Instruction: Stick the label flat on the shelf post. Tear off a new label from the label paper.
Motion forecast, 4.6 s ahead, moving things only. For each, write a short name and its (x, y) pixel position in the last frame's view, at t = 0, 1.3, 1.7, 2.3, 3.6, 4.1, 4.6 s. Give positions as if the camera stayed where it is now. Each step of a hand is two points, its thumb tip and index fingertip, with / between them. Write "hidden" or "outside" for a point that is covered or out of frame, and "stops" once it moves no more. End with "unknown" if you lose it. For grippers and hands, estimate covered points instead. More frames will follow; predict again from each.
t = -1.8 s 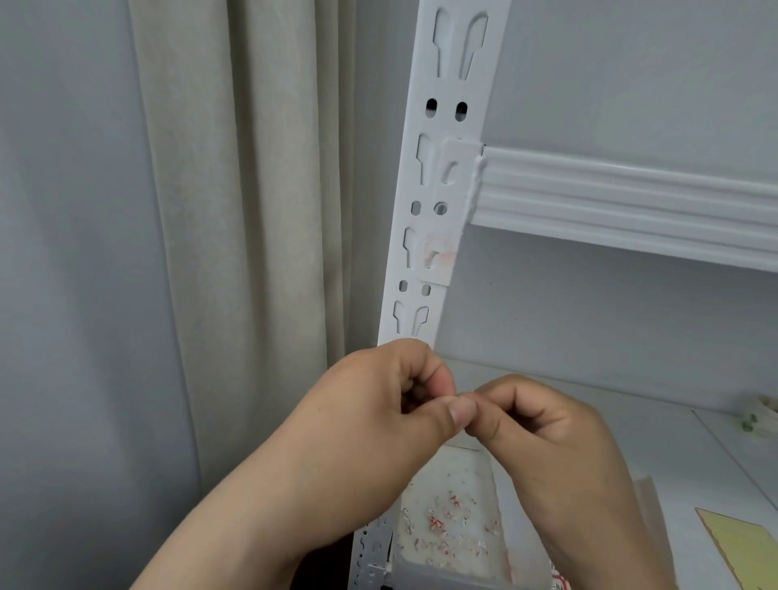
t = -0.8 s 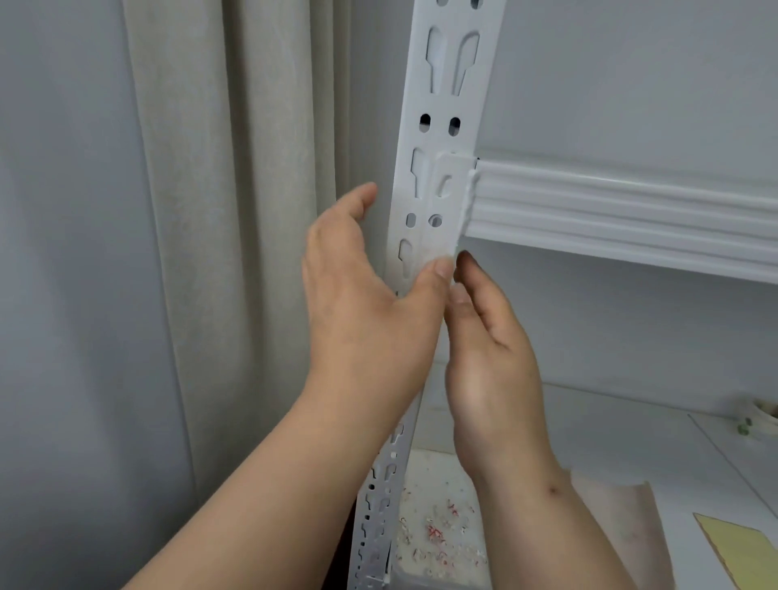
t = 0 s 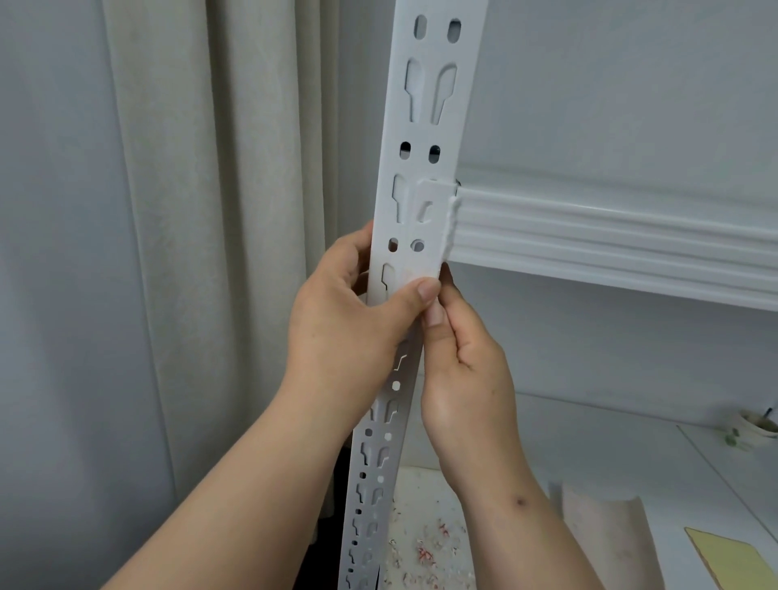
left hand: (431, 287)/(398, 230) (429, 268)/(352, 232) (416, 322)/(359, 249) (419, 248)/(378, 234) (336, 329)/(361, 370) (409, 482)/(416, 504) (486, 546)/(482, 572)
right hand: (432, 296)/(417, 257) (442, 273)/(418, 266) (410, 318)/(418, 261) (432, 267)/(420, 259) (430, 367)/(418, 384) (416, 489)/(426, 522) (578, 555)/(569, 577)

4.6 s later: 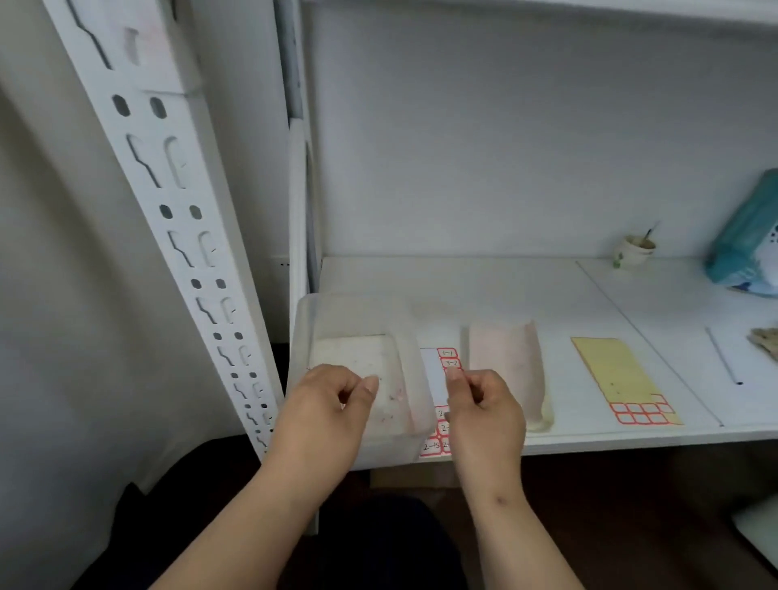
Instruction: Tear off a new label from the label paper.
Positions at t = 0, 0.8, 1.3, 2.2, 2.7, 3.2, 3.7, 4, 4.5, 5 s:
white sheet of red-bordered labels: (439, 393) (448, 395) (467, 368) (357, 353) (348, 363) (344, 370) (348, 368) (348, 367) (320, 378) (312, 380)
red-bordered label marked 2-10: hidden hidden hidden (359, 385) (367, 391) (359, 399) (364, 398) (365, 399) (357, 402) (355, 398)
left hand: (367, 377)/(366, 400) (389, 386)/(394, 375) (394, 367)/(398, 368) (353, 384)/(382, 379) (357, 366)/(376, 378) (346, 380)/(368, 385) (351, 370)/(369, 389) (352, 367)/(366, 393) (349, 355)/(348, 396) (332, 367)/(351, 393)
right hand: (457, 367)/(449, 385) (458, 465)/(449, 451) (480, 393)/(465, 392) (357, 393)/(371, 360) (369, 393)/(375, 366) (360, 404)/(373, 385) (370, 399)/(376, 380) (365, 401)/(376, 386) (371, 400)/(372, 407) (369, 397)/(373, 399)

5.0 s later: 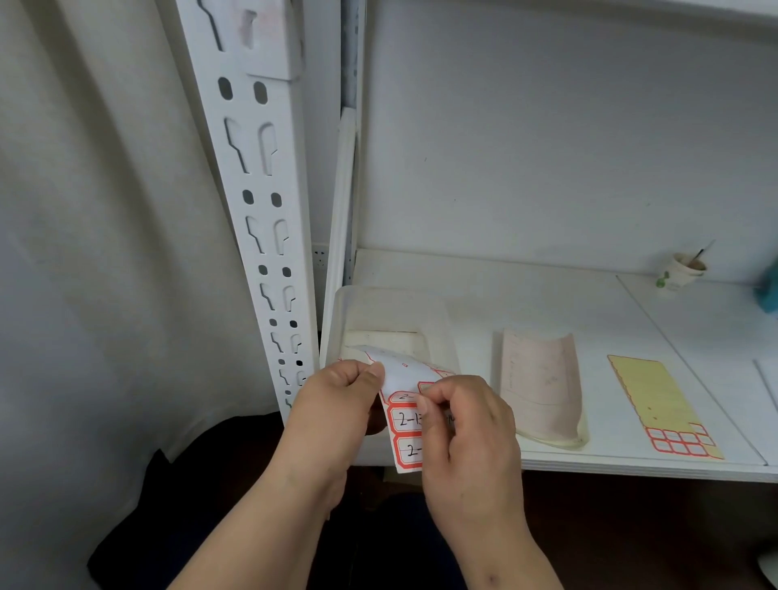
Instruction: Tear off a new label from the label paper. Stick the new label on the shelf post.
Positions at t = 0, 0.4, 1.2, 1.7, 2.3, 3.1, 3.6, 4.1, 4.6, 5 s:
white sheet of red-bordered labels: (410, 387) (425, 401) (557, 359) (520, 359) (456, 299) stops
red-bordered label marked 2-10: (405, 398) (456, 376) (533, 357) (498, 369) (459, 369) (346, 320) (257, 149) outside outside outside
left hand: (378, 362)/(395, 391) (374, 362)/(392, 383) (449, 357)/(453, 327) (456, 366)/(456, 348) (446, 354)/(444, 345) (327, 310)/(332, 307) (238, 154)/(209, 103) outside outside outside
right hand: (420, 399)/(423, 401) (466, 374)/(463, 383) (544, 361)/(545, 367) (513, 366)/(509, 370) (467, 366)/(470, 375) (366, 325)/(376, 320) (289, 166)/(290, 161) (287, 9)/outside outside outside

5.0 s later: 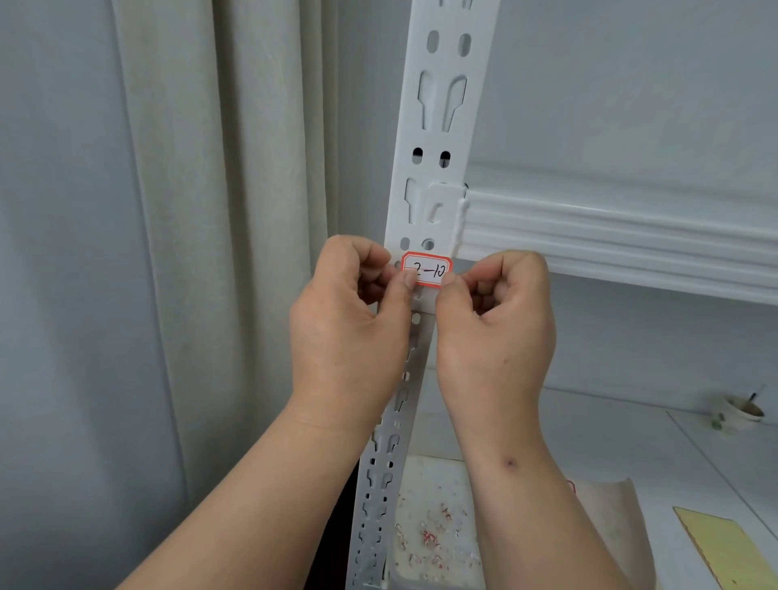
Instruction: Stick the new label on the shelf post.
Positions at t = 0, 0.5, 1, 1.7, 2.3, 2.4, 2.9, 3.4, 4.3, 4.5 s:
left hand: (415, 269)/(397, 266) (414, 266)/(397, 264) (414, 267)/(397, 264) (416, 268)/(396, 252) (412, 263)/(380, 235) (410, 260)/(375, 229) (408, 254)/(376, 227) (412, 257)/(377, 225) (403, 278)/(382, 238) (399, 272)/(381, 242)
right hand: (448, 275)/(470, 279) (447, 274)/(467, 280) (448, 273)/(467, 275) (447, 272)/(464, 270) (451, 264)/(468, 271) (450, 263)/(468, 272) (447, 257)/(457, 284) (449, 251)/(449, 283) (439, 282)/(439, 291) (444, 279)/(440, 291)

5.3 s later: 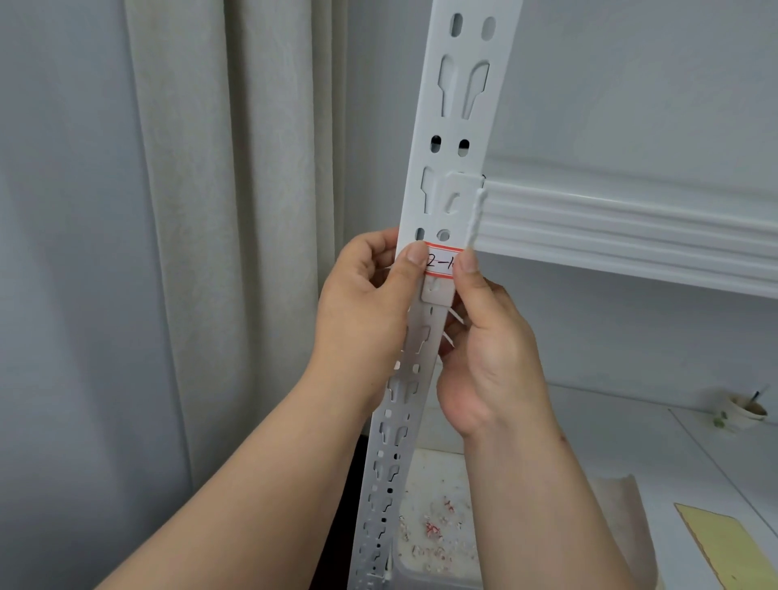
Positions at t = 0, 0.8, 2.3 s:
right hand: (461, 255)/(435, 267) (449, 257)/(443, 271) (453, 287)/(447, 272)

